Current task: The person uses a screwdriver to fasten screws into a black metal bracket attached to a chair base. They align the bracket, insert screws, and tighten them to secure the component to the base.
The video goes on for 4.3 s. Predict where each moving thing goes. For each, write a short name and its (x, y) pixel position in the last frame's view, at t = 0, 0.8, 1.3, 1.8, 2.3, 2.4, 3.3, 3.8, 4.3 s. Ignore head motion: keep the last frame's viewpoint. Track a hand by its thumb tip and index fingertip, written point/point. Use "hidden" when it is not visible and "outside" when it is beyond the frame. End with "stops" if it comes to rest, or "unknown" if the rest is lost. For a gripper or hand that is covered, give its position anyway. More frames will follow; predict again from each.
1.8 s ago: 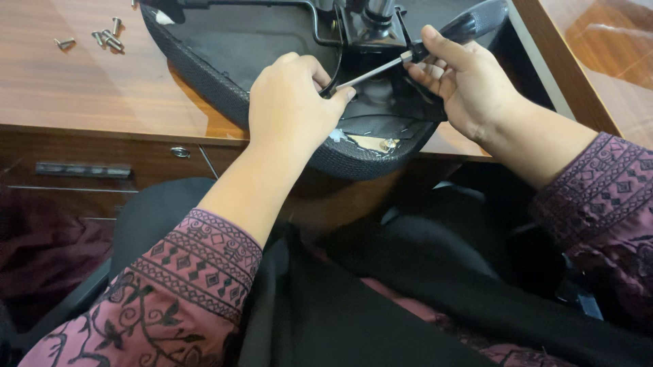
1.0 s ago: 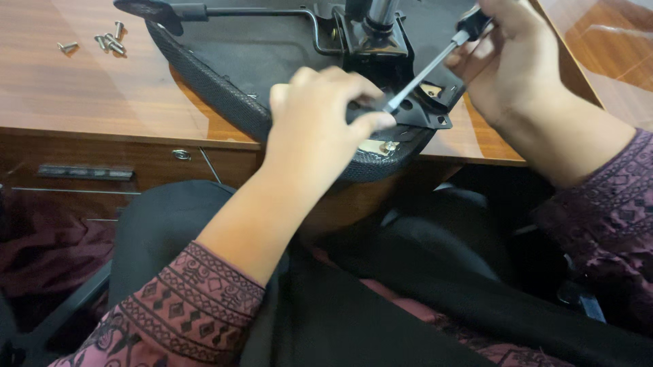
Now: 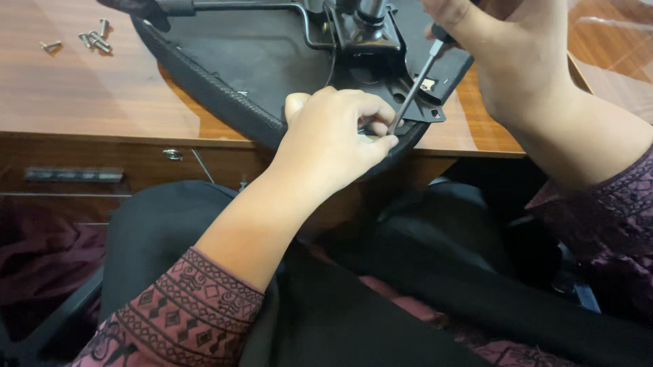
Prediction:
black-handled screwdriver: (442, 36) (424, 40) (415, 41) (400, 38) (399, 47) (401, 48) (392, 44) stops
left hand: (389, 140)/(389, 132) (395, 143)/(391, 133) (419, 62)/(400, 36) (409, 57)/(389, 40) outside (412, 4)/outside (388, 13)/(382, 1) unknown
right hand: (446, 6)/(434, 12) (434, 26)/(417, 15) (416, 39)/(412, 26) (423, 19)/(408, 24) (421, 38)/(407, 29) (419, 40)/(405, 29) (401, 27)/(398, 32) (395, 40)/(382, 39) (407, 30)/(399, 27)

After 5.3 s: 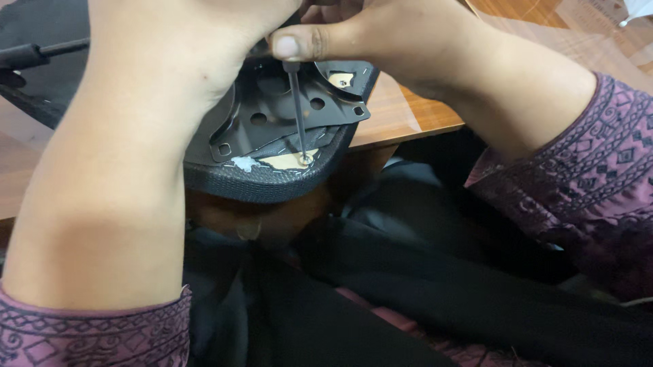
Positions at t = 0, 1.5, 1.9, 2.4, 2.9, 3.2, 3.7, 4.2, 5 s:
black-handled screwdriver: (289, 51) (281, 50) (254, 30) (242, 30) (232, 34) stops
right hand: (289, 46)/(277, 34) (290, 47)/(269, 23) (309, 142)/(308, 113) (315, 157)/(306, 154) (316, 168)/(314, 157) (325, 171)/(314, 161) (322, 172)/(309, 154) (316, 173)/(320, 152) (318, 171)/(324, 155)

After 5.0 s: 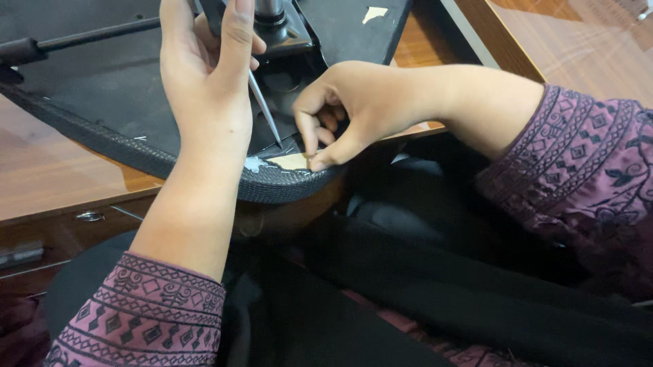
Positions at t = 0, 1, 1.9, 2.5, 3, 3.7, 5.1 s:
black-handled screwdriver: (236, 43) (235, 40) (238, 46) (251, 42) (255, 37) (259, 29) (254, 119)
left hand: (246, 8)/outside (246, 8)/outside (244, 11)/outside (269, 20)/(260, 22) (274, 23)/(265, 34) (269, 12)/(273, 21) (280, 113)/(250, 122)
right hand: (319, 173)/(325, 157) (322, 171)/(318, 161) (310, 179)/(319, 150) (323, 173)/(315, 162) (326, 176)/(312, 161) (323, 171)/(331, 153) (325, 172)/(329, 157)

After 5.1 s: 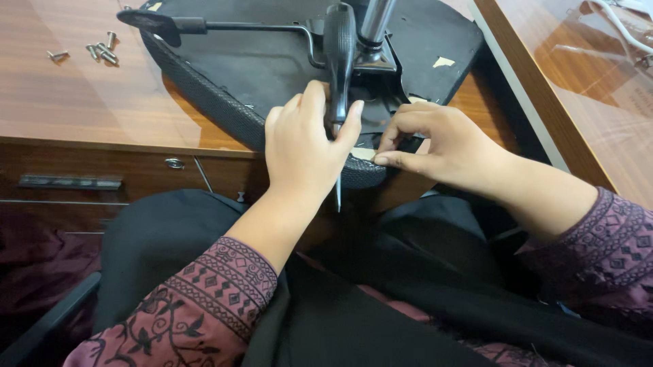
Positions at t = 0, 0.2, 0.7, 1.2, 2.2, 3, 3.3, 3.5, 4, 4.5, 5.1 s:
black-handled screwdriver: (339, 107) (345, 109) (342, 121) stops
left hand: (361, 107)/(335, 109) (364, 110)/(337, 107) (362, 123)/(335, 123) stops
right hand: (382, 164)/(386, 153) (384, 167)/(375, 156) (386, 162)/(377, 156) (382, 164)/(383, 155) (386, 160)/(378, 157) (374, 158)/(382, 143) (386, 161)/(390, 153) (387, 160)/(395, 155) (384, 159)/(389, 150) (383, 159)/(396, 157) (392, 154)/(388, 153)

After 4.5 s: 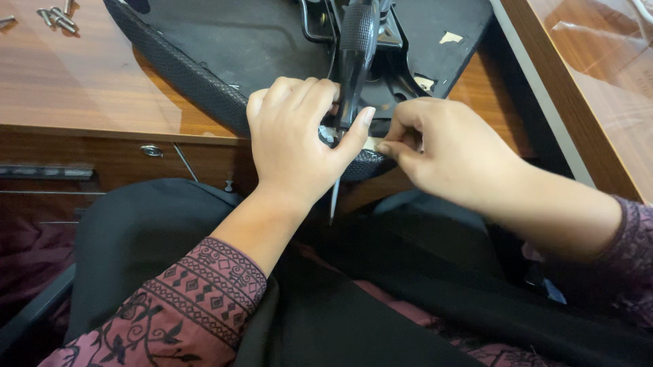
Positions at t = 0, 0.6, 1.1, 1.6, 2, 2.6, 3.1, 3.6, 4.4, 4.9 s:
black-handled screwdriver: (345, 113) (345, 114) (346, 114) (346, 114) (343, 110) (451, 42) (461, 21) (442, 29) (428, 40) (419, 35)
left hand: (369, 113)/(337, 109) (369, 113)/(337, 109) (368, 114)/(336, 110) (369, 114)/(338, 108) (369, 107)/(339, 106) (395, 130)/(391, 94) (385, 129)/(379, 126) (365, 103)/(370, 93) (400, 119)/(392, 101) (396, 120)/(389, 107)
right hand: (386, 150)/(399, 148) (396, 146)/(392, 144) (380, 149)/(396, 147) (394, 145)/(393, 143) (381, 141)/(394, 142) outside/(464, 10) outside outside (428, 28)/outside (431, 30)/outside

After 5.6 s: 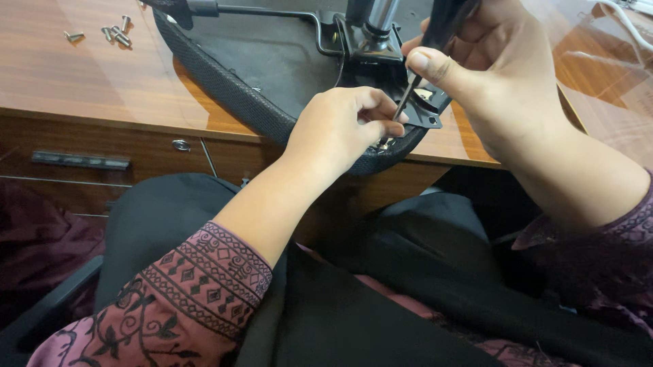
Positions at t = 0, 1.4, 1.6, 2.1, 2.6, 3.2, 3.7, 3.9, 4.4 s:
black-handled screwdriver: (424, 59) (422, 55) (422, 56) (420, 54) (448, 64) (519, 38) (457, 45) (434, 51) (430, 49)
left hand: (397, 127)/(397, 118) (401, 128)/(396, 119) (397, 128)/(395, 121) (394, 124)/(393, 115) (387, 130)/(388, 121) (319, 80)/(326, 73) (305, 84)/(308, 72) (270, 86)/(275, 72) (103, 61)/(80, 31)
right hand: (416, 59)/(421, 26) (428, 63)/(411, 34) (419, 64)/(411, 35) (421, 52)/(413, 32) (461, 35)/(459, 44) (565, 18)/(553, 28) (466, 69)/(476, 50) (442, 81)/(439, 65) (438, 82)/(430, 69)

